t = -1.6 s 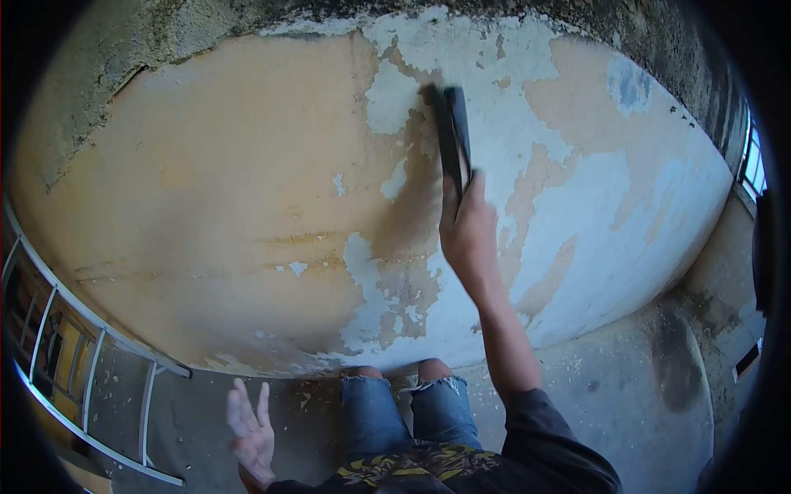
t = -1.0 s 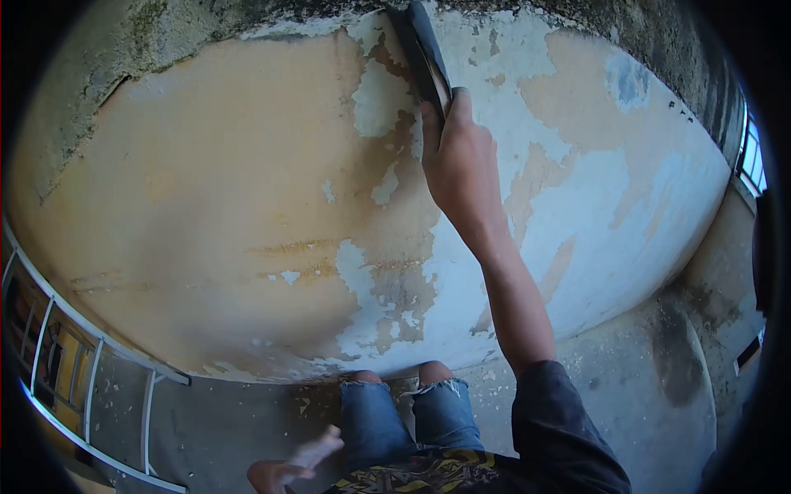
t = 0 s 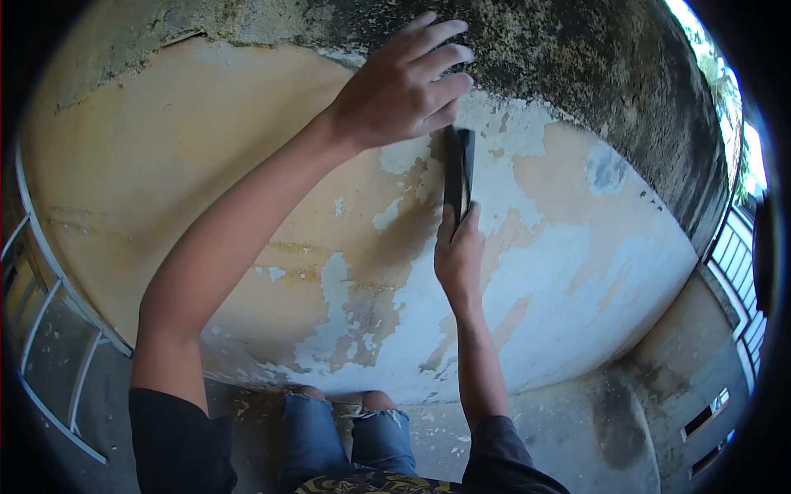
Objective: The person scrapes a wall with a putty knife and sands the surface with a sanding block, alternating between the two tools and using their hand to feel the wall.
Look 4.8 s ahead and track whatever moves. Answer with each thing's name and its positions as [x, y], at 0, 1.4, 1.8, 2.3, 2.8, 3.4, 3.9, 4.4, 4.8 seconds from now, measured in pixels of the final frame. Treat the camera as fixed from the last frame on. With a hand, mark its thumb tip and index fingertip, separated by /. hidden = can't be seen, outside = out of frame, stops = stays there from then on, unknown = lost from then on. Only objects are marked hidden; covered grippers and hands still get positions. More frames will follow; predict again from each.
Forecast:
dark folded sandpaper sheet: [460, 173] [452, 243] [471, 225] [504, 160] [458, 241] [452, 225] [454, 207] [416, 261] [390, 297]
pale rectangular sanding block: [465, 193] [456, 257] [474, 243] [508, 181] [463, 258] [455, 246] [457, 232] [418, 281] [392, 313]
right hand: [450, 210]/[458, 211] [437, 270]/[441, 273] [455, 255]/[462, 255] [487, 204]/[491, 211] [450, 262]/[457, 261] [434, 258]/[441, 260] [432, 252]/[441, 255] unknown

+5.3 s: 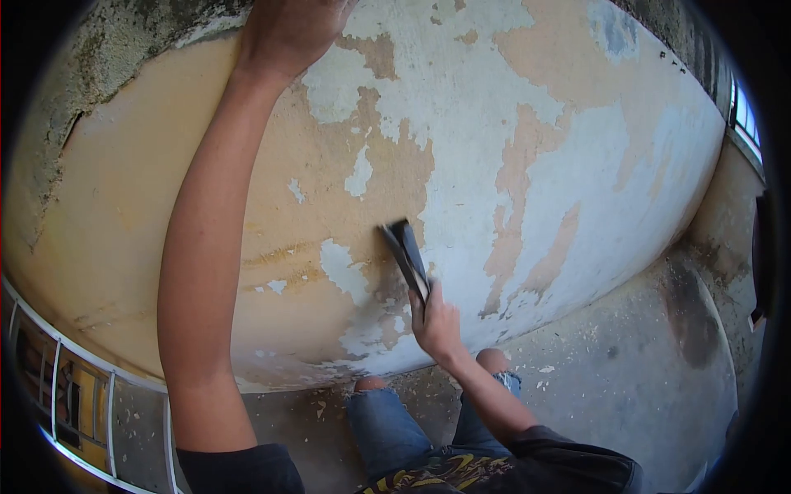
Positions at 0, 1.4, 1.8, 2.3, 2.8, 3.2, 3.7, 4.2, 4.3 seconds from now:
dark folded sandpaper sheet: [408, 258] [426, 190] [418, 218] [421, 267] [427, 319] [430, 322] [411, 323] [380, 248] [376, 232]
pale rectangular sanding block: [418, 279] [433, 223] [425, 249] [428, 288] [432, 334] [436, 334] [418, 336] [392, 272] [389, 261]
right hand: [412, 291]/[424, 277] [420, 246]/[436, 233] [412, 270]/[426, 258] [418, 300]/[430, 288] [425, 337]/[436, 326] [433, 335]/[443, 326] [414, 342]/[422, 331] [391, 294]/[403, 278] [386, 287]/[399, 272]

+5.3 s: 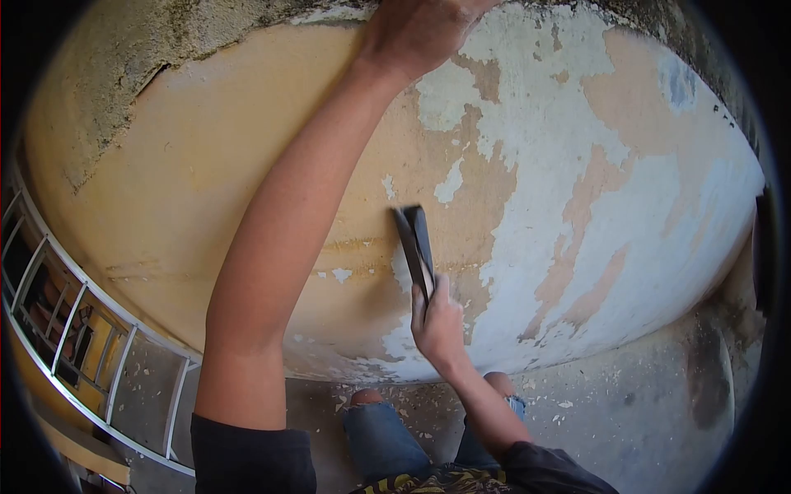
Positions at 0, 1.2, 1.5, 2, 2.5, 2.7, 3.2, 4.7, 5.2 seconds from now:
dark folded sandpaper sheet: [418, 249] [481, 355] [370, 403] [389, 420] [405, 428] [403, 424] [402, 423] [493, 397] [485, 400]
pale rectangular sanding block: [425, 274] [409, 387] [405, 409] [407, 256] [392, 188] [393, 240] [419, 201] [514, 387] [506, 388]
left hand: outside [460, 334]/[440, 296] [359, 392]/[376, 384] [371, 409]/[381, 407] [392, 418]/[402, 417] [394, 415]/[405, 416] [396, 416]/[405, 415] [448, 212]/[386, 185] [425, 214]/[367, 178]
right hand: [415, 286]/[430, 278] [479, 390]/[474, 390] [412, 422]/[415, 397] [408, 266]/[404, 276] [396, 200]/[384, 224] [395, 238]/[386, 256] [414, 226]/[402, 243] [497, 402]/[505, 398] [491, 403]/[498, 402]

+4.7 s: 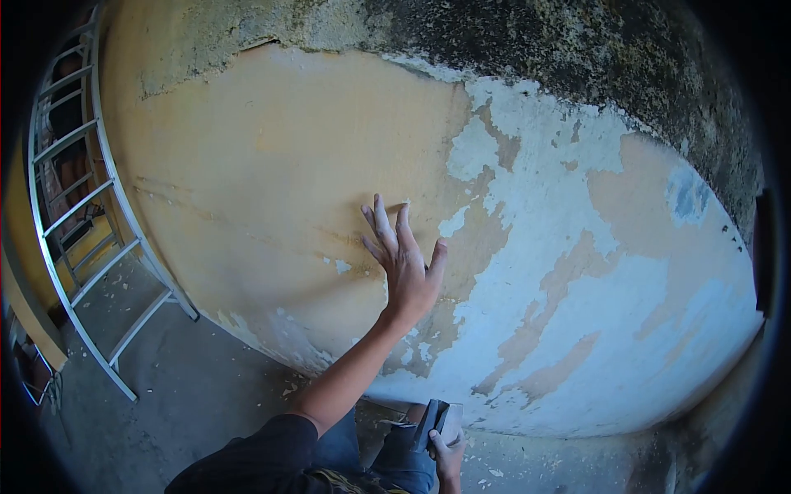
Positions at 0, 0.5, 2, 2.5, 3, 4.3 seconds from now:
dark folded sandpaper sheet: [429, 426] [421, 426] [416, 426] stops
pale rectangular sanding block: [451, 424] [444, 422] [437, 423] stops
left hand: [443, 242]/[405, 205] [426, 239]/[393, 195] [437, 248]/[402, 206] [437, 248]/[402, 211] [426, 241]/[408, 206] [410, 217]/[406, 213]
right hand: [431, 431]/[440, 431] [425, 430]/[432, 433] [419, 431]/[426, 432] stops

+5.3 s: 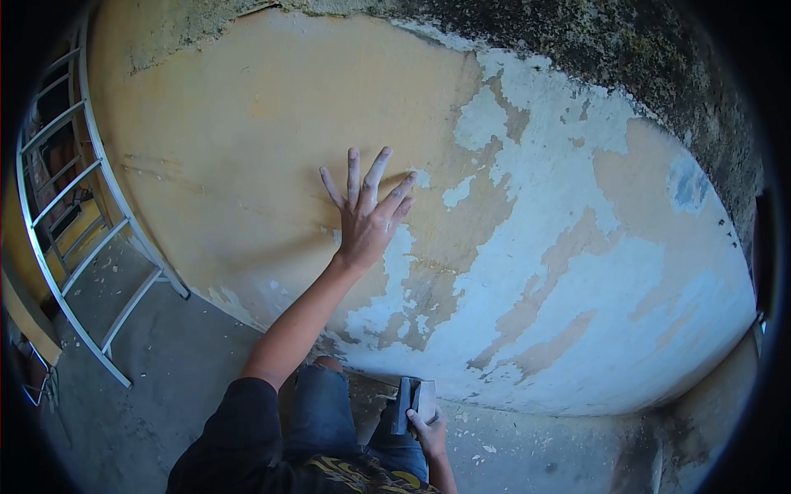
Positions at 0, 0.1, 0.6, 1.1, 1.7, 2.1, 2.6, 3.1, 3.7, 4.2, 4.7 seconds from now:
dark folded sandpaper sheet: [404, 405] [404, 404] [403, 403] [401, 402] [396, 399] [400, 404] [399, 402] [400, 403] [400, 395] [372, 386] [367, 381]
pale rectangular sanding block: [426, 401] [428, 401] [425, 399] [423, 397] [419, 395] [422, 400] [421, 397] [423, 397] [424, 392] [395, 378] [378, 379]
left hand: [407, 201]/[414, 180] [409, 201]/[416, 184] [415, 190]/[410, 189] [408, 190]/[406, 187] [409, 183]/[411, 172] [419, 171]/[427, 157] [430, 184]/[444, 169] [430, 172]/[442, 160] [393, 399]/[388, 376] [277, 478]/[299, 467] [270, 458]/[285, 428]
right hand: [409, 410]/[417, 411] [411, 410]/[418, 410] [409, 409]/[417, 409] [407, 409]/[414, 407] [403, 406]/[411, 403] [406, 409]/[414, 409] [405, 407]/[413, 406] [407, 408]/[415, 405] [406, 400]/[414, 399] [379, 392]/[389, 388] [364, 395]/[373, 384]

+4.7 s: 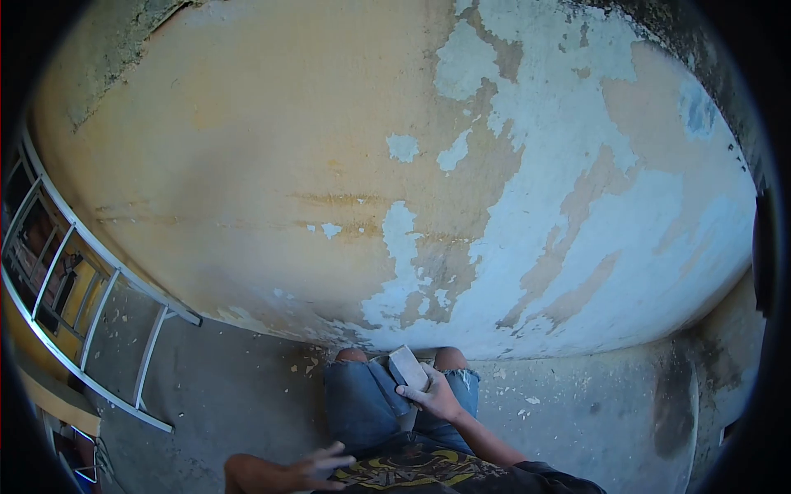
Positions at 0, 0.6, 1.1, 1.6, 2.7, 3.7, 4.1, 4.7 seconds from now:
dark folded sandpaper sheet: [398, 374] [407, 392] [410, 395] [411, 400] [384, 390] [390, 367] stops
pale rectangular sanding block: [409, 369] [430, 379] [434, 382] [433, 387] [412, 375] [416, 377] [419, 375] [405, 370]
left hand: [322, 471]/[328, 438] [377, 228]/[359, 179] [409, 276]/[384, 227] [440, 279]/[410, 231] [368, 385]/[373, 380] [386, 374]/[390, 382] [378, 372]/[394, 364] [400, 377]/[392, 363]
right hand: [399, 390]/[406, 375] [415, 399]/[423, 389] [419, 401]/[426, 392] [418, 407]/[426, 397] [402, 390]/[411, 381] [420, 387]/[429, 376] [419, 386]/[431, 371] [404, 394]/[412, 386]

